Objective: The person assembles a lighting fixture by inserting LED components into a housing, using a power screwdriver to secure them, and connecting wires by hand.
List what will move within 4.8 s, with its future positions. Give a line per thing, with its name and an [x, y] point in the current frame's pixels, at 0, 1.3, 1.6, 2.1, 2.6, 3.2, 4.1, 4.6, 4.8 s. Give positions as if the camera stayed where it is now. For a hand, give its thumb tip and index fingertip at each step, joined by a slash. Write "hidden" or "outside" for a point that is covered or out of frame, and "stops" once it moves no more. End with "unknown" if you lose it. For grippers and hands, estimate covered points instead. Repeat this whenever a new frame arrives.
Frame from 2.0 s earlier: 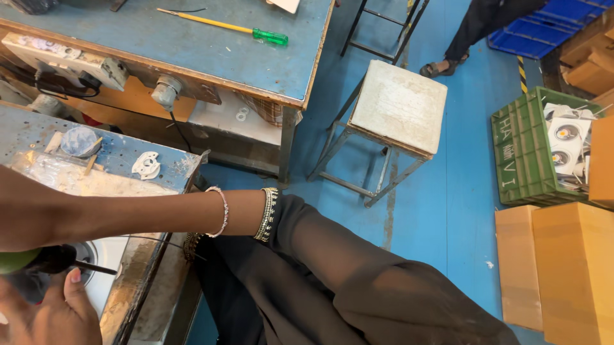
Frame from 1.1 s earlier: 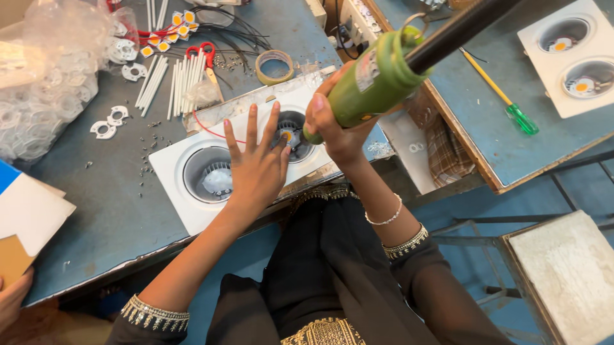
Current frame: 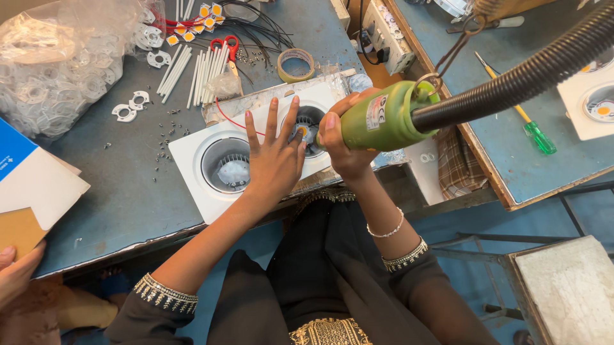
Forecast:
green electric screwdriver: [379, 119] [385, 96] [369, 110] [371, 75] [428, 47] [494, 61] outside stops
white plastic LED holder ring: [304, 135] [307, 135] [306, 135] [306, 131] [308, 135] [308, 131] [306, 123] [302, 130] [299, 130]
left hand: [304, 146]/[300, 129] [301, 146]/[302, 133] [301, 146]/[302, 132] [301, 141]/[299, 143] [294, 134]/[295, 140] [301, 145]/[298, 142] [310, 126]/[301, 121] [298, 128]/[298, 121] [294, 128]/[296, 119]
right hand: [328, 117]/[347, 99] [334, 102]/[366, 69] [324, 114]/[366, 79] [326, 82]/[335, 77] [382, 47]/[394, 40] [469, 43]/[461, 25] [309, 122]/[302, 109] [310, 129]/[305, 118] [307, 131]/[304, 121]

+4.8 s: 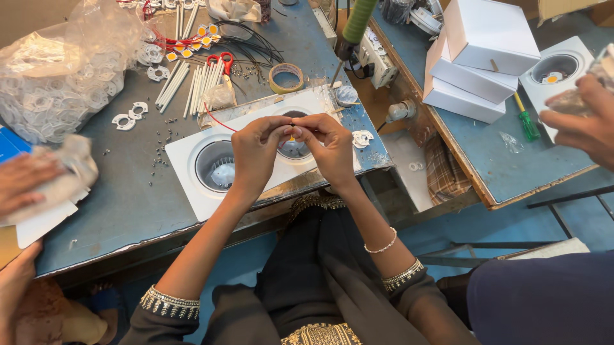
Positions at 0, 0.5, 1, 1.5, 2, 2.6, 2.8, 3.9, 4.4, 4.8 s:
clear plastic bag of LED holders: [56, 79] [56, 79] [56, 79] [56, 79] [56, 79] [56, 79] [56, 79] [56, 79] [56, 79] [15, 62]
white plastic LED holder ring: [291, 129] [288, 135] [292, 149] [207, 161] hidden hidden hidden hidden hidden hidden
left hand: [287, 128]/[288, 120] [283, 131]/[284, 126] [292, 142]/[290, 136] [203, 160]/[205, 152] [104, 174]/[110, 169] [158, 68]/[157, 54] [154, 68]/[159, 53] [166, 82]/[169, 81] [167, 44]/[167, 45] [97, 28]/[92, 36]
right hand: [298, 131]/[296, 122] [294, 134]/[293, 125] [301, 145]/[299, 138] [361, 126]/[363, 125] [352, 126]/[355, 123] [334, 159]/[340, 152] [333, 157]/[340, 152] [338, 156]/[338, 153] [333, 158]/[338, 156] [330, 159]/[336, 158]

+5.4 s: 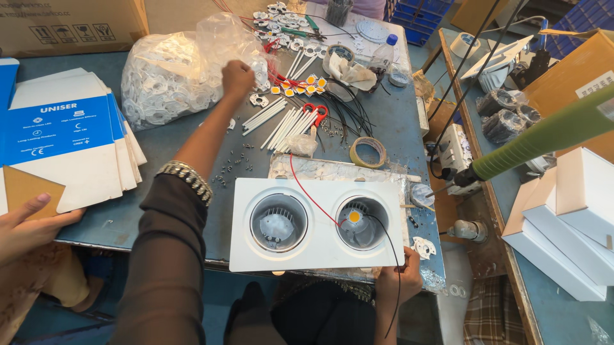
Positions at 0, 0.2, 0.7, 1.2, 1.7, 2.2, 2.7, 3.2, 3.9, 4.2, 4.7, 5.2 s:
white twin-socket light housing: [319, 224] [321, 224] [323, 220] [322, 218] [320, 216] [320, 216] [320, 215] [338, 224] [324, 221] [329, 221] [326, 217] [322, 212]
white plastic LED holder ring: hidden hidden hidden hidden hidden hidden [265, 101] [353, 275] [367, 218] [367, 221] [366, 225] [361, 226]
left hand: [250, 70]/[250, 70] [264, 69]/[259, 70] [247, 56]/[240, 44] [217, 65]/[214, 59] [236, 80]/[234, 74] [236, 78]/[236, 76] [269, 106]/[271, 103] [345, 263]/[360, 256] [354, 220]/[355, 214] [357, 213]/[358, 214] [357, 212]/[355, 213] [351, 216]/[352, 213]
right hand: [392, 248]/[398, 250] [394, 248]/[401, 250] [398, 248]/[402, 250] [395, 247]/[400, 249] [394, 246]/[398, 248] [395, 246]/[398, 246] [403, 246]/[404, 244] [378, 276]/[378, 248] [369, 219]/[367, 210] [370, 215]/[369, 207] [405, 221]/[401, 215] [395, 223]/[386, 218]

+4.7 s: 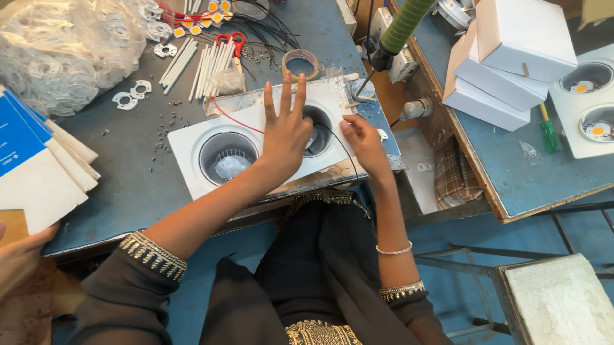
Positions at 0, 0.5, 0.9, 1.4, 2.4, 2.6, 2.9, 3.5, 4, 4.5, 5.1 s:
left hand: [296, 131]/[294, 132] [292, 137]/[293, 134] [298, 136]/[297, 132] [299, 128]/[291, 129] [295, 136]/[292, 135] [295, 141]/[294, 135] [299, 150]/[299, 137] [302, 150]/[298, 140] [305, 144]/[301, 141] stops
right hand: [342, 121]/[339, 119] [332, 127]/[325, 126] [333, 130]/[326, 128] [332, 131]/[325, 128] [333, 131]/[325, 129] [333, 131]/[325, 129] [334, 131]/[326, 130] [335, 131]/[326, 131] [335, 79]/[331, 79] [280, 70]/[279, 70] [286, 58]/[293, 56]

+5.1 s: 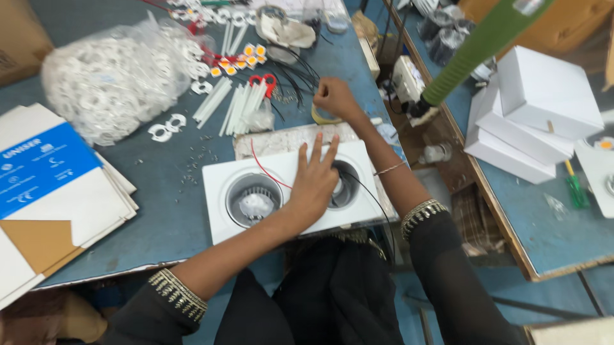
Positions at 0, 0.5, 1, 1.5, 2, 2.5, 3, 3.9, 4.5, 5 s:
green electric screwdriver: [480, 48] [480, 48] [480, 48] [480, 48] [480, 48] [480, 48] [480, 48] [459, 72] [569, 145] [484, 179]
small metal screw: hidden [363, 124] [382, 148] [398, 138] [392, 157] [377, 149] [380, 146] [378, 152] hidden hidden
right hand: [314, 98]/[321, 97] [369, 129]/[368, 124] [384, 150]/[384, 150] [395, 139]/[399, 141] [392, 158]/[396, 157] [378, 149]/[384, 148] [377, 147]/[387, 150] [478, 83]/[449, 50] outside/[521, 136] [467, 204]/[448, 144]

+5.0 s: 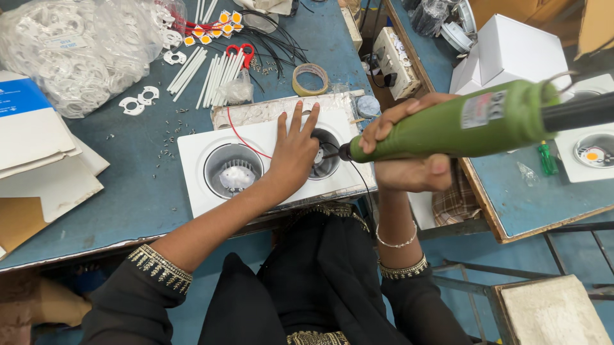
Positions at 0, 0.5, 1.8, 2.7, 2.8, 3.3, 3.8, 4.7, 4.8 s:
green electric screwdriver: [456, 125] [412, 124] [497, 100] [549, 88] [559, 88] [568, 112] [549, 127] [512, 84] [502, 83]
small metal screw: hidden hidden hidden hidden hidden [281, 71] [291, 179] [313, 157] [313, 157]
left hand: [307, 154]/[305, 154] [307, 151]/[309, 151] [263, 68]/[262, 65] [264, 66]/[263, 67] [262, 64]/[261, 63] [278, 66]/[275, 63] [288, 182]/[274, 169] [303, 154]/[308, 134] [301, 152]/[308, 139]
right hand: [441, 161]/[425, 105] [404, 160]/[388, 109] [513, 142]/[436, 113] [561, 154]/[466, 113] [556, 151]/[465, 115] [608, 158]/[502, 108] outside/[496, 77] [490, 94]/[430, 63] [477, 94]/[422, 64]

